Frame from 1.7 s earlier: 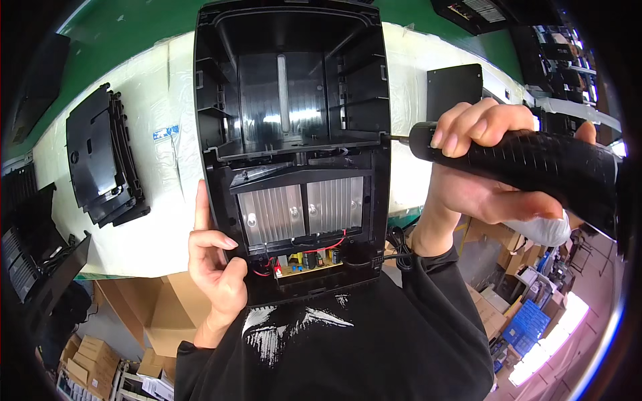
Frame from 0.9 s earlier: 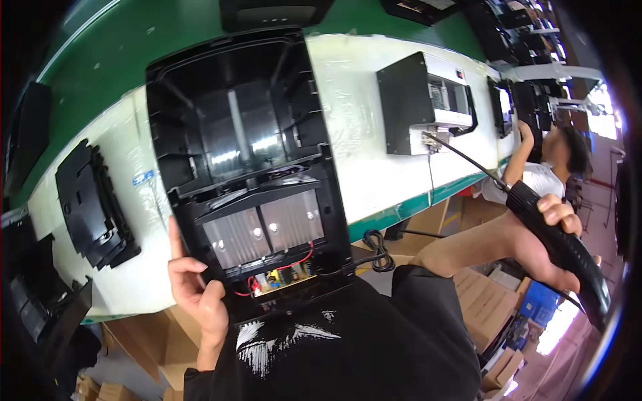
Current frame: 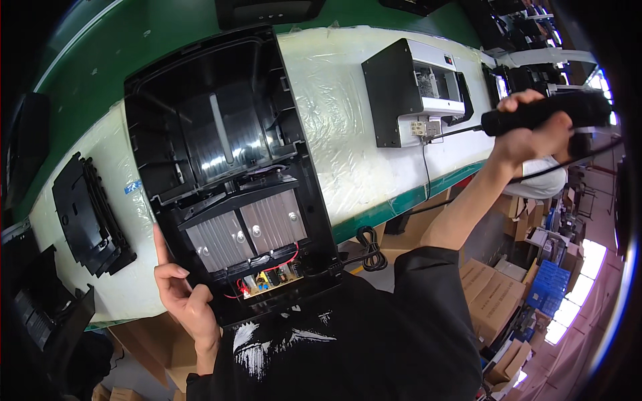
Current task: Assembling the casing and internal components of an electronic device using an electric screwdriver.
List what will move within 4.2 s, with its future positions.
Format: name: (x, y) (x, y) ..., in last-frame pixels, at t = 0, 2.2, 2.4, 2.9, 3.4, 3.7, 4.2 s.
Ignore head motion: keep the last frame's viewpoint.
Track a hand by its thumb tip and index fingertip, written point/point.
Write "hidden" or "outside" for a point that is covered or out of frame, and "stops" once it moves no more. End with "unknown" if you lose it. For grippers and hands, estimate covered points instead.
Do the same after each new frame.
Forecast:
black electric screwdriver: (542, 113) (492, 8) (446, 6) (317, 54) (278, 61) (272, 73) (226, 78)
black device casing with heat sinks: (231, 178) (248, 212) stops
left hand: (200, 285)/(179, 277) (176, 231)/(182, 221) stops

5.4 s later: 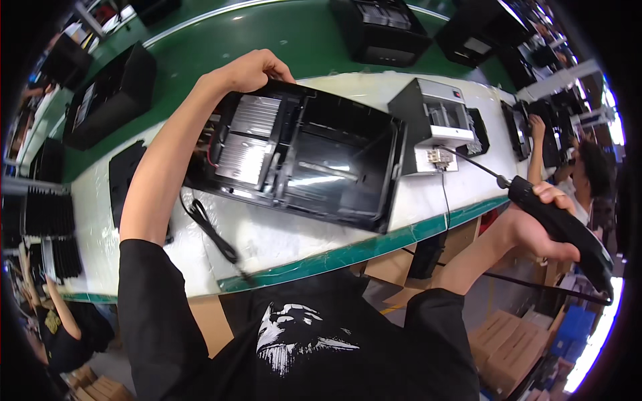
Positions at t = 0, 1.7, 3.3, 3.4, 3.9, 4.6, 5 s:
black electric screwdriver: (557, 223) (535, 232) (468, 224) (468, 224) (530, 248) (540, 212) (523, 109)
left hand: (260, 84)/(295, 84) (306, 252)/(316, 223) (307, 254)/(318, 222) (307, 254)/(318, 222) (291, 258)/(301, 236) (303, 258)/(299, 240) (301, 256)/(298, 239)
right hand: (569, 270)/(559, 200) (609, 252)/(586, 215) (477, 283)/(513, 171) (479, 280)/(514, 171) (557, 297)/(569, 205) (556, 248)/(533, 190) (544, 106)/(515, 94)

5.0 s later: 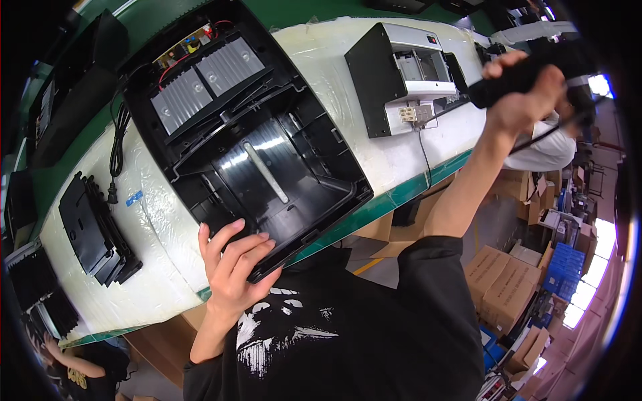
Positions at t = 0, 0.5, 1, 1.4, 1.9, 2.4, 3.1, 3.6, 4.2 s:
black electric screwdriver: (532, 76) (565, 166) (509, 345) (378, 375) (328, 364) (314, 364) (313, 372) (511, 189) (441, 146)
black device casing with heat sinks: (239, 132) (239, 136) (259, 127) (256, 127) (258, 128) (256, 125) (250, 124) (235, 128) (249, 128)
left hand: (274, 262)/(266, 247) (276, 264)/(264, 243) (288, 253)/(281, 234) (289, 253)/(279, 234) (288, 257)/(281, 235) (292, 259)/(284, 236) (294, 256)/(286, 239) (224, 255)/(210, 232) (161, 156)/(148, 143)
right hand: (560, 81)/(520, 56) (605, 194)/(572, 144) (549, 389)/(547, 367) outside/(459, 367) (368, 374)/(383, 334) (371, 378)/(301, 337) outside/(327, 332) (533, 177)/(523, 159) (441, 142)/(452, 145)

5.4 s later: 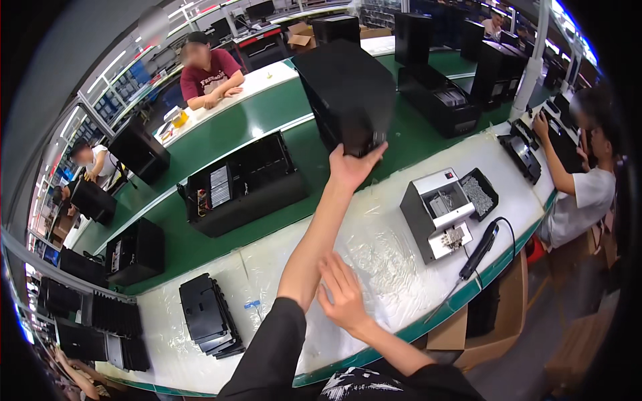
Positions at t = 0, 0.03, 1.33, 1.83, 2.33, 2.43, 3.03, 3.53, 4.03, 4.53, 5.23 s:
black device casing with heat sinks: (244, 183) (244, 183) (247, 183) (260, 179) (278, 179) (280, 188) (316, 274) (314, 279) (295, 284) (311, 282) (312, 284)
bundled black power cord: hidden hidden (191, 190) (191, 190) (191, 190) (191, 190) (191, 190) (263, 301) (397, 291) (467, 284) (481, 283)
left hand: (347, 145)/(366, 136) (344, 139)/(363, 130) (217, 219)/(213, 210) (229, 214)/(222, 207) (247, 207)/(236, 198) (262, 215)/(248, 211) (352, 355)/(354, 345) (271, 318)/(262, 301) (333, 329)/(327, 292) (372, 349)/(362, 325) (375, 342)/(358, 324)
right hand: (323, 288)/(323, 267) (324, 293)/(325, 273) (327, 306)/(326, 288) (327, 306)/(327, 289) (322, 304)/(322, 287) (323, 304)/(325, 286) (364, 273)/(369, 235) (365, 264)/(370, 239) (346, 302)/(318, 269) (443, 277)/(427, 296) (478, 267)/(459, 259)

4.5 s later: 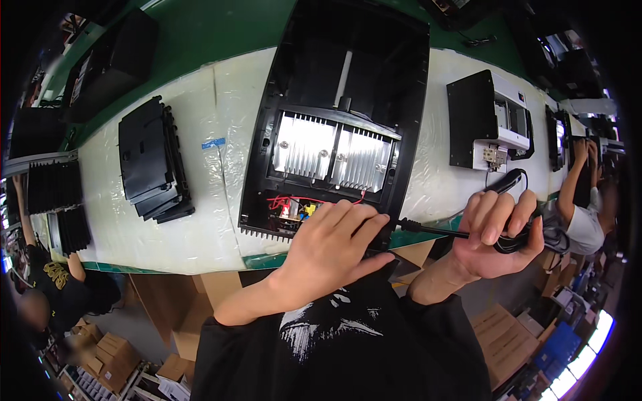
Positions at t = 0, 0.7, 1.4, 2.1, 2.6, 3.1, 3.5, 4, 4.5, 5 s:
black device casing with heat sinks: (339, 125) (338, 130) (348, 128) (339, 132) (338, 127) (336, 136) (335, 151) (327, 151) stops
black plastic panel: (145, 152) (145, 152) (145, 152) (145, 152) (145, 152) (145, 152) (152, 157) (146, 149) (331, 117) (335, 112)
bundled black power cord: (517, 233) (518, 237) (426, 243) (409, 241) (394, 245) hidden hidden hidden hidden hidden
left hand: (384, 257)/(385, 219) (389, 246)/(378, 213) (366, 236)/(384, 219) (357, 239)/(365, 233) (363, 236)/(369, 221) (277, 207)/(258, 151) (174, 150)/(128, 136) (166, 152)/(123, 138) (286, 200)/(296, 125) (248, 131)/(233, 83)
right hand: (542, 224)/(515, 234) (536, 224)/(521, 199) (447, 263)/(405, 249) (390, 244)/(407, 256) (386, 239)/(388, 237) (395, 197)/(406, 163) (401, 193)/(407, 167) (413, 172)/(415, 146) (406, 185)/(400, 117) (384, 135)/(401, 107)

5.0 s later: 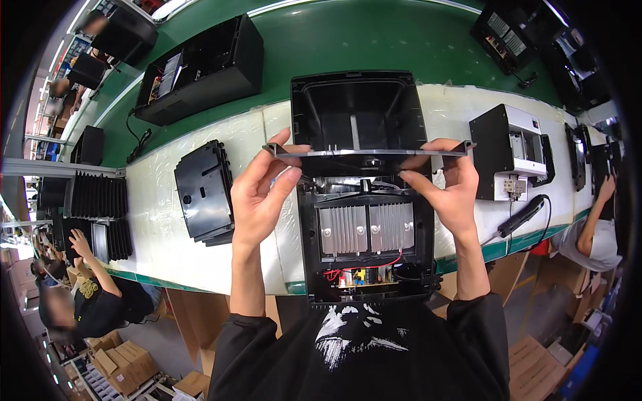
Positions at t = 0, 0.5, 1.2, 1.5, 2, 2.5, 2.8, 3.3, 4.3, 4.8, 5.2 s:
black electric screwdriver: (521, 216) (521, 216) (521, 216) (521, 216) (521, 216) (521, 216) (521, 216) (521, 216) (585, 311) (586, 279) (598, 178)
black device casing with heat sinks: (363, 192) (363, 192) (363, 192) (363, 192) (363, 192) (363, 192) (363, 192) (366, 187) (354, 189) (355, 187) (378, 181)
black plastic panel: (369, 159) (367, 159) (361, 173) (360, 172) (359, 172) (368, 173) (370, 174) (373, 176) (344, 184) (345, 185) (372, 171)
left hand: (299, 173)/(285, 132) (297, 176)/(286, 138) (290, 180)/(279, 153) (286, 179)/(274, 154) (293, 183)/(277, 152) (341, 181)/(362, 166) (348, 179)/(361, 169) (350, 184)/(363, 174) (302, 237)/(275, 187) (302, 262)/(285, 213) (329, 254)/(319, 216)
right hand: (410, 176)/(424, 152) (411, 177)/(423, 152) (407, 169)/(427, 152) (403, 171)/(427, 153) (397, 177)/(429, 141) (402, 180)/(406, 167) (402, 177)/(406, 164) (534, 187)/(539, 182) unknown

